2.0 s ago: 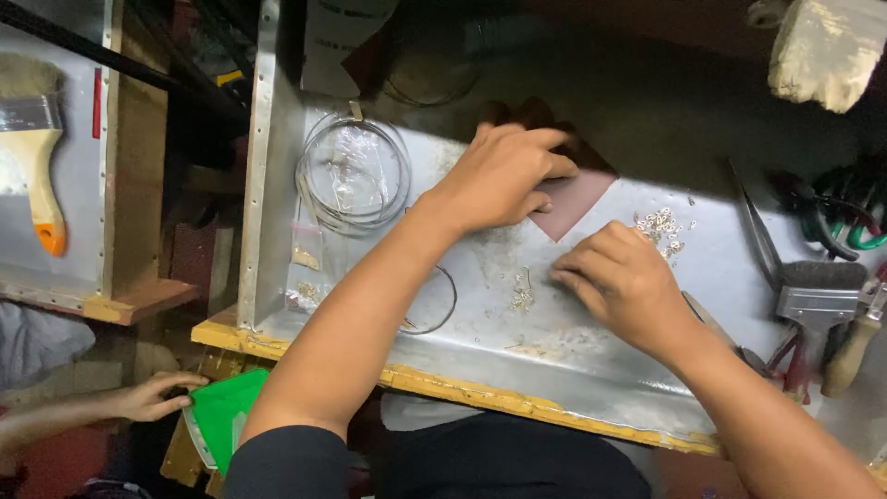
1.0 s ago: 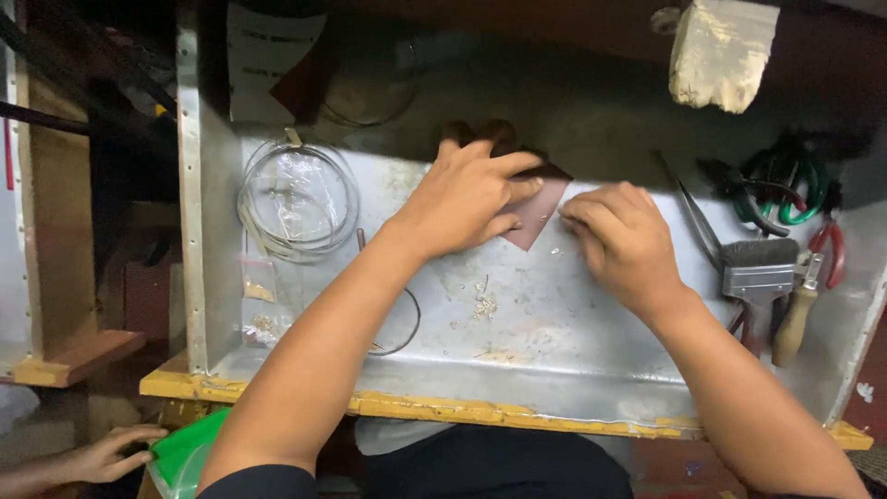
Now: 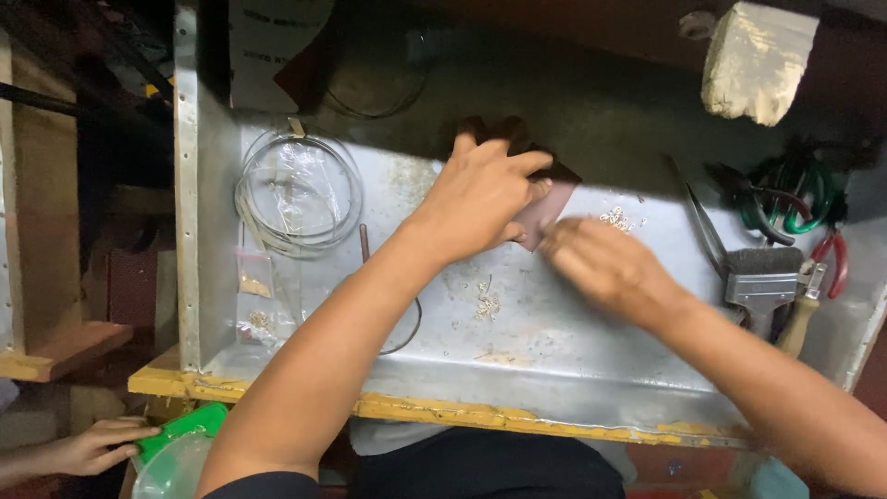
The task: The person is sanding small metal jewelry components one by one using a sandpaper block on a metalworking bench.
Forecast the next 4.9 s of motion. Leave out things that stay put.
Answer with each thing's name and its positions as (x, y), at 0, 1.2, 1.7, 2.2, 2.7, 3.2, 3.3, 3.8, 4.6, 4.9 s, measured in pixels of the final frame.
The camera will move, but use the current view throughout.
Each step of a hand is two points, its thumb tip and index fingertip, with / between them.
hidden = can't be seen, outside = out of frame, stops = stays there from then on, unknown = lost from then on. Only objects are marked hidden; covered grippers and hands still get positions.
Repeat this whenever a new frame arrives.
right hand: (543, 256)/(544, 253) (540, 273)/(544, 269) (549, 261)/(552, 268) (567, 223)/(572, 221) (575, 212)/(574, 207) (563, 213)/(560, 215) (561, 210)/(559, 213) (568, 217)/(573, 215) (539, 265)/(543, 252) (535, 281)/(537, 264)

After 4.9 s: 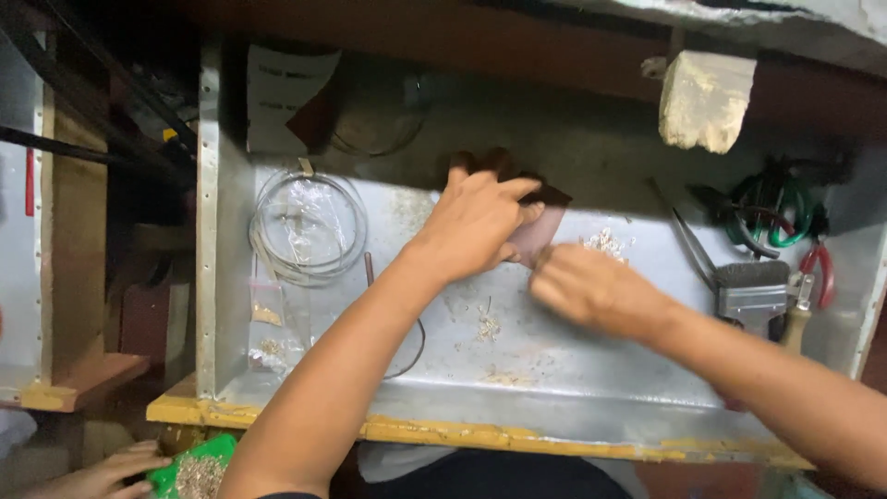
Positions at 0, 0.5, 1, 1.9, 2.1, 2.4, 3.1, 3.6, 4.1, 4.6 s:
tiny silver jewelry component: hidden hidden hidden hidden hidden hidden (541, 260) (551, 245) hidden hidden
right hand: (534, 301)/(535, 284) (549, 253)/(550, 241) (560, 230)/(563, 223) (558, 231)/(562, 225) (564, 236)/(561, 227) (593, 257)/(590, 249) (552, 256)/(545, 261) (557, 246)/(557, 256) (553, 256)/(561, 247) (562, 232)/(567, 224)

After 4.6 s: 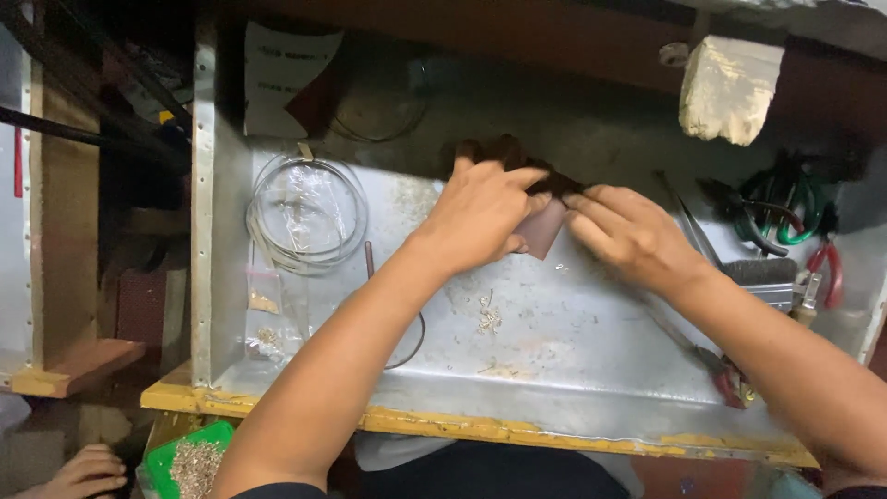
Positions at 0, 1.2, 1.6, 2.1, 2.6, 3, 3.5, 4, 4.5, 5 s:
right hand: (567, 224)/(572, 216) (562, 223)/(573, 226) (552, 242)/(555, 228) (569, 225)/(569, 229) (538, 274)/(548, 261) (550, 258)/(554, 254) stops

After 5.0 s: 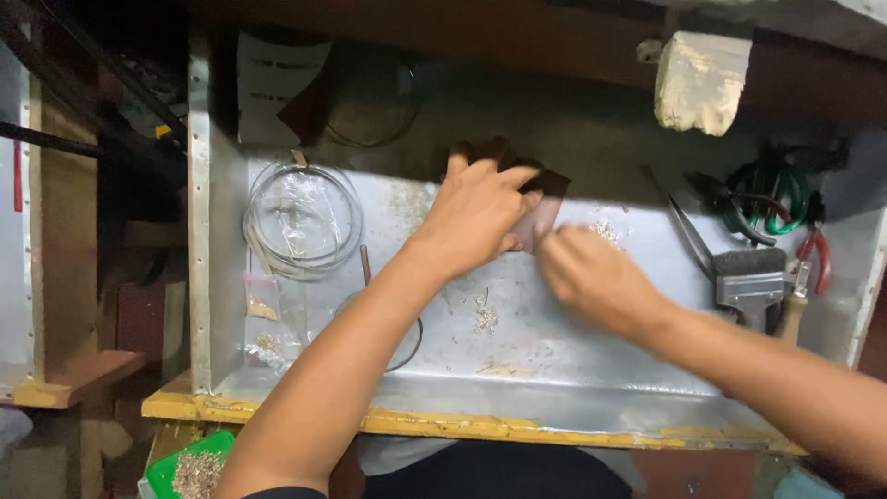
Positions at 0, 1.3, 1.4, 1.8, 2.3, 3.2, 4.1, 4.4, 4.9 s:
right hand: (546, 261)/(549, 258) (554, 222)/(561, 223) (555, 222)/(563, 221) (550, 226)/(559, 220) (597, 235)/(603, 234) (553, 224)/(554, 231) (556, 239)/(553, 240) (559, 230)/(558, 226) (544, 254)/(549, 249)

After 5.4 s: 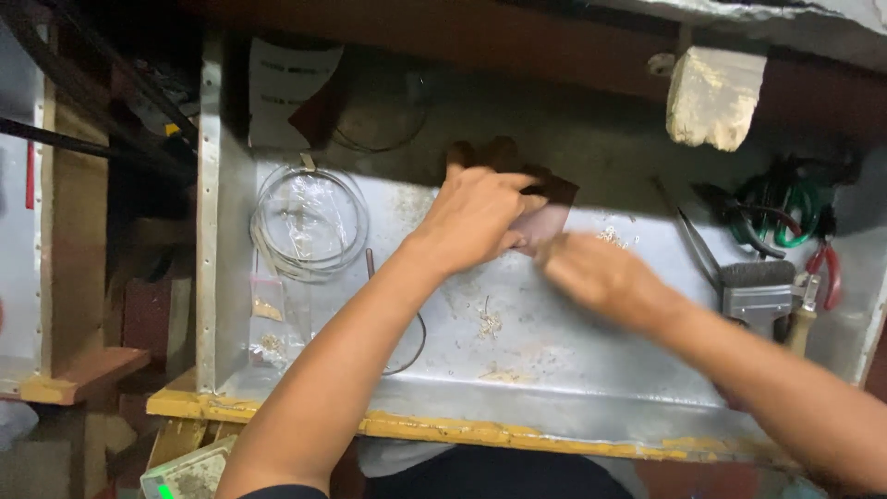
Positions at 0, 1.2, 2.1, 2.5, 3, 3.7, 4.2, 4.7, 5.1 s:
right hand: (543, 275)/(541, 264) (573, 218)/(565, 230) (561, 235)/(568, 234) (554, 252)/(563, 239) (563, 224)/(570, 216) (530, 284)/(538, 269) (585, 216)/(586, 214) (606, 216)/(603, 212) (640, 230)/(640, 232)

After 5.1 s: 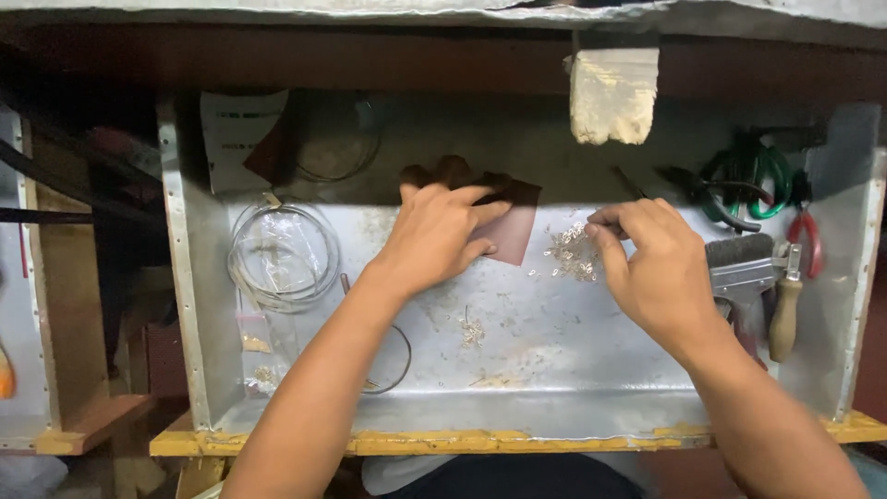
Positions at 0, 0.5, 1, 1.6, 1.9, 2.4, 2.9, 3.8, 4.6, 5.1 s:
tiny silver jewelry component: hidden hidden hidden hidden hidden hidden (572, 294) (571, 331) (572, 327) (567, 301)
left hand: (486, 246)/(501, 210) (486, 247)/(502, 211) (486, 247)/(501, 209) (488, 246)/(503, 209) (487, 245)/(504, 210) (507, 218)/(486, 233) (576, 305)/(573, 288) (574, 335)/(572, 325) (576, 330)/(574, 320) (564, 307)/(566, 300)
right hand: (598, 225)/(598, 227) (582, 235)/(582, 235) (445, 323)/(460, 320) (478, 334)/(484, 332) (478, 321)/(483, 322) (552, 228)/(554, 229) (574, 291)/(580, 302) (601, 340)/(584, 334) (581, 329)/(578, 327) (563, 292)/(571, 304)

